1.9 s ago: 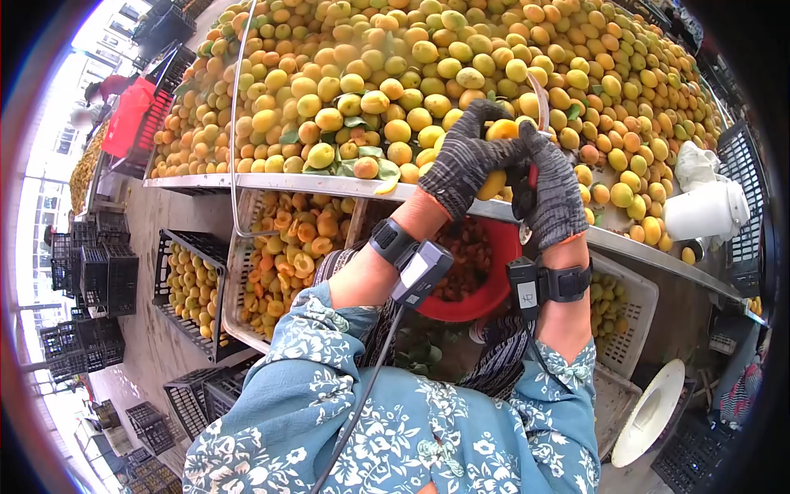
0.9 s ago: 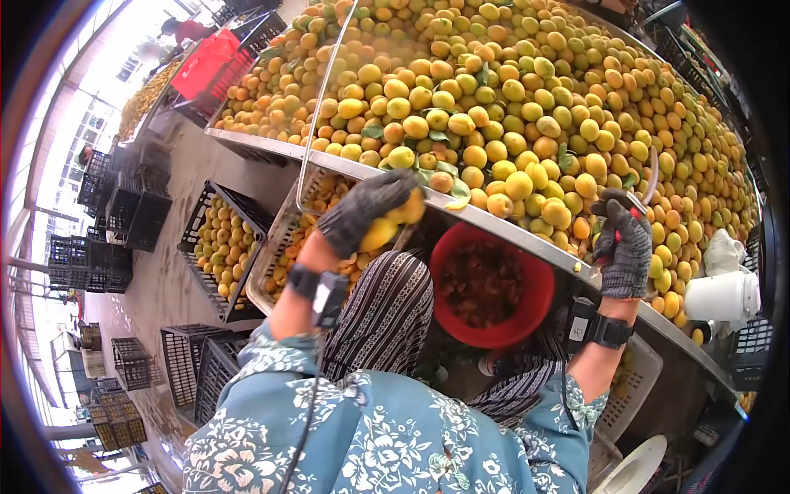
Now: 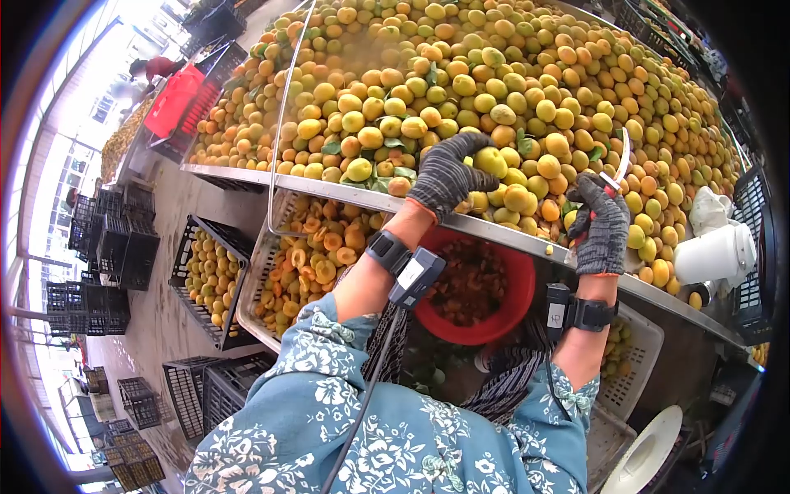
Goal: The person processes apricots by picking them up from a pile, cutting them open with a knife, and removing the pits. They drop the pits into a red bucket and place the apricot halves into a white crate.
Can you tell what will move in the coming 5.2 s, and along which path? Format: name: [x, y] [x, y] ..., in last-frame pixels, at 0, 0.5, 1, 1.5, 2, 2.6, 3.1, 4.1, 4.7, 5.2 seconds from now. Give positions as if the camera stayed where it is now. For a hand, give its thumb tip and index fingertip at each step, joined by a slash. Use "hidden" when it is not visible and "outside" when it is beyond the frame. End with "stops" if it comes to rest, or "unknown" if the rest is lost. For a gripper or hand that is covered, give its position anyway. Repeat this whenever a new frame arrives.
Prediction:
curved knife with red handle: [612, 183] [542, 167] [509, 169] [508, 169] [503, 173] [511, 161] [497, 163] [501, 154] [496, 174] [516, 166]
yellow-green apricot: [490, 162] [478, 141] [471, 139] [471, 138] [476, 146] [492, 152] [486, 154] [499, 154] [482, 148] [500, 157]
left hand: [494, 185]/[486, 147] [489, 155]/[490, 134] [480, 143]/[484, 123] [483, 150]/[483, 124] [460, 130]/[484, 135] [495, 160]/[500, 138] [487, 169]/[492, 135] [495, 156]/[497, 140] [465, 135]/[478, 128] [507, 159]/[509, 148]
right hand: [586, 178]/[586, 175] [543, 170]/[535, 174] [510, 169]/[502, 175] [505, 174]/[502, 174] [499, 179]/[497, 180] [502, 176]/[504, 170] [491, 180]/[503, 170] [499, 181]/[505, 177] [488, 186]/[493, 175] [508, 183]/[514, 177]

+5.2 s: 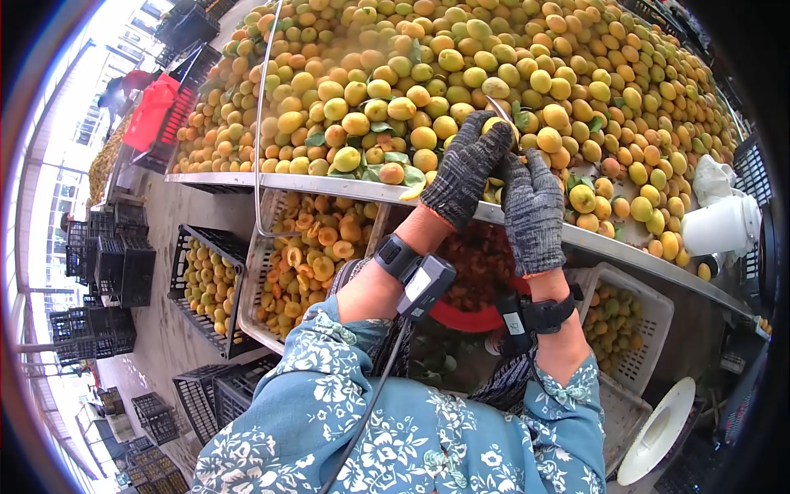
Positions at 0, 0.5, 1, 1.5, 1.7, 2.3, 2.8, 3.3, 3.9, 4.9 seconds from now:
left hand: [505, 136]/[506, 123] [482, 127]/[491, 113] [500, 136]/[502, 121] [482, 122]/[489, 115] [488, 123]/[505, 129] [491, 137]/[495, 116] [494, 129]/[508, 126] [484, 129]/[496, 123] [496, 134]/[499, 121] [475, 116]/[495, 116]

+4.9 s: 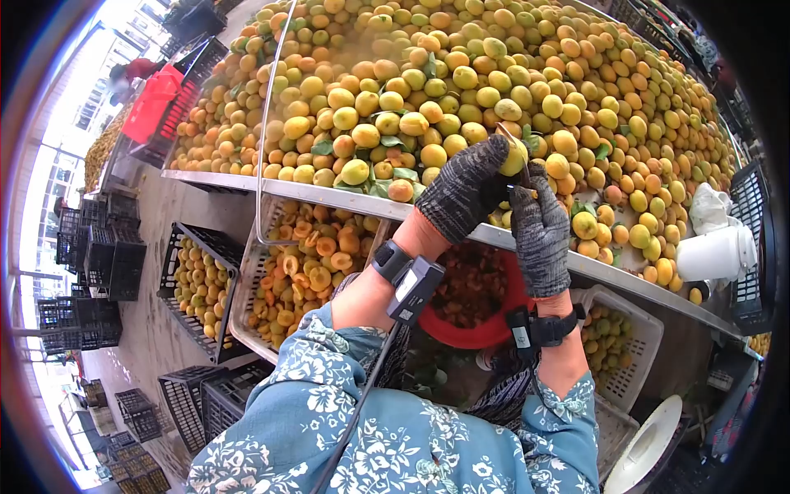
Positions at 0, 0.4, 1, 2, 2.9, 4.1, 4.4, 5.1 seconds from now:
curved knife with red handle: [526, 170] [516, 174] [508, 176] [507, 182] [555, 171] [598, 186] [586, 180] [584, 180]
yellow-green apricot: [511, 156] [500, 159] [498, 165] [505, 169] [524, 187] [551, 199] [537, 197] [529, 190]
left hand: [496, 143]/[513, 143] [511, 172]/[516, 153] [493, 156]/[503, 146] [501, 147]/[509, 150] [519, 153]/[531, 174] [400, 223]/[397, 220] [371, 225]/[373, 208] [520, 169]/[534, 169]
right hand: [517, 193]/[522, 173] [509, 194]/[512, 177] [503, 196]/[516, 174] [498, 192]/[507, 176] [532, 187]/[541, 176] [578, 195]/[561, 179] [565, 191]/[547, 176] [559, 182]/[556, 175]

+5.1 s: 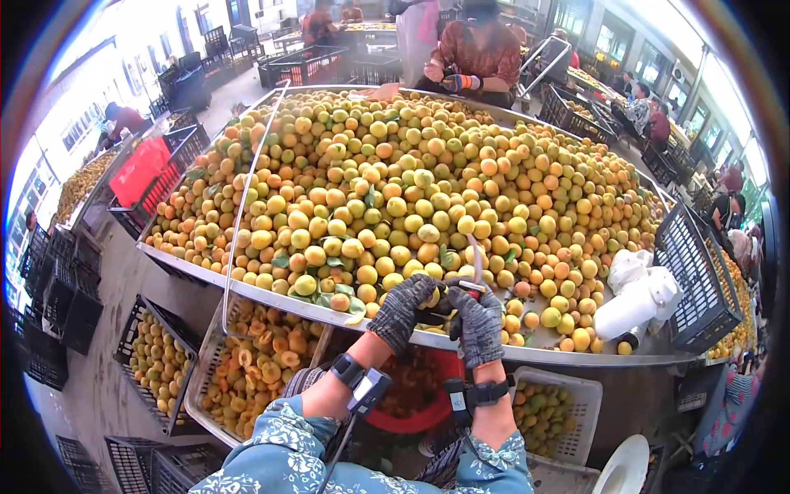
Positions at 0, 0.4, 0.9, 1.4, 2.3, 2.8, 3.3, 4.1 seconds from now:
curved knife with red handle: [475, 284] [501, 275] [525, 277] [523, 283] [500, 276] [510, 279] [504, 277] [520, 281]
yellow-green apricot: [433, 298] [427, 305] [448, 326] [447, 325] [454, 321] [449, 322] [443, 324] [440, 306]
left hand: [426, 283]/[438, 282] [429, 285]/[442, 293] [449, 305]/[453, 319] [444, 295]/[455, 309] [454, 310]/[452, 307] [451, 312]/[451, 306] [446, 294]/[448, 305] [440, 280]/[453, 295]
right hand: [455, 289]/[454, 284] [480, 270]/[477, 271] [513, 266]/[501, 265] [518, 273]/[501, 273] [468, 271]/[478, 264] [494, 271]/[486, 278] [489, 271]/[482, 283] [513, 277]/[504, 277]

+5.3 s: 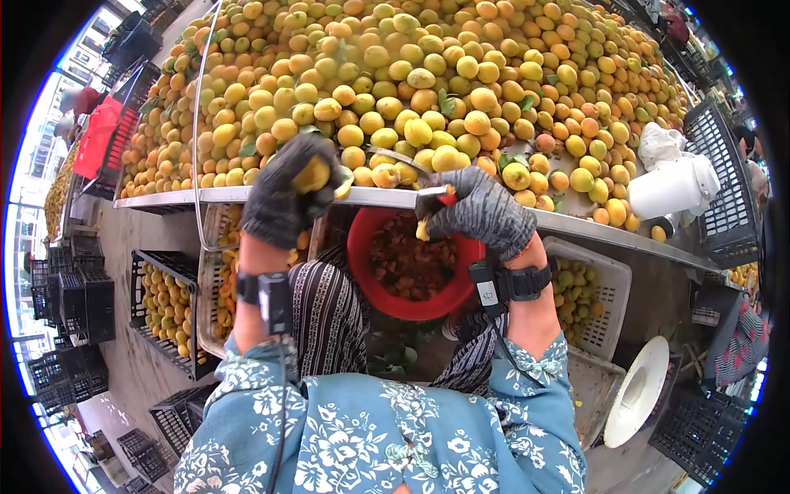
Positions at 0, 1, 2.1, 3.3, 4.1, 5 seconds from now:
curved knife with red handle: [434, 190] [594, 148] [585, 140] [442, 140] [428, 146] [425, 138]
orange-yellow apricot: hidden [478, 123] hidden [383, 108] [387, 113] [404, 126]
left hand: [305, 142]/[326, 153] [483, 138]/[469, 111] [494, 137]/[482, 125] [379, 109]/[399, 94] [368, 111]/[402, 92] [413, 152]/[410, 115]
right hand: [428, 226]/[424, 210] [566, 136]/[564, 135] [560, 129]/[558, 130] [439, 142]/[429, 155] [429, 148]/[423, 157] [417, 149]/[408, 143]

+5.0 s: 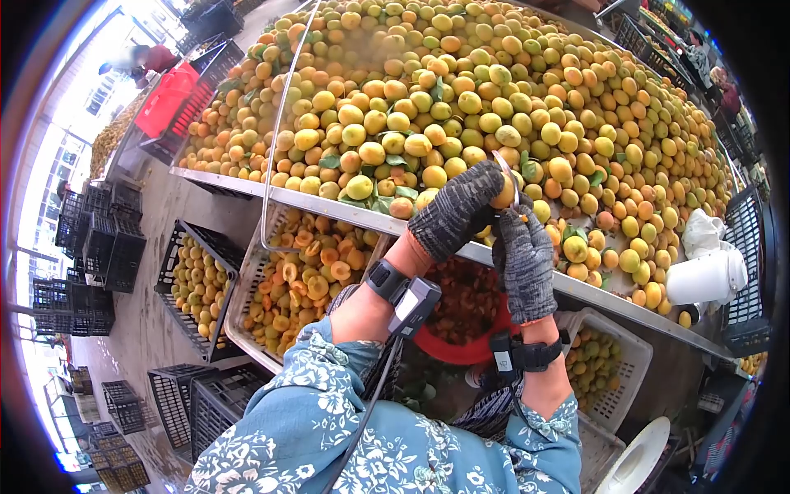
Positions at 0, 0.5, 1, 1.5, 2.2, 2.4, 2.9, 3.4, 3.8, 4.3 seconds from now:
curved knife with red handle: [516, 204] [518, 203] [524, 196] [524, 197] [514, 204] [517, 205] [508, 209] [499, 208] [505, 206] [500, 202]
left hand: [502, 214]/[510, 181] [496, 172]/[513, 166] [499, 177]/[513, 177] [499, 188]/[510, 183] [494, 176]/[509, 181] [501, 178]/[513, 181] [488, 166]/[502, 179] [482, 165]/[490, 169] [485, 172]/[496, 167] [486, 161]/[504, 175]
right hand: [508, 213]/[499, 205] [501, 217]/[499, 208] [510, 211]/[507, 196] [508, 209]/[508, 199] [503, 215]/[506, 206] [506, 217]/[510, 210] [497, 219]/[509, 206] [487, 214]/[494, 203] [496, 219]/[509, 203] [490, 212]/[505, 205]

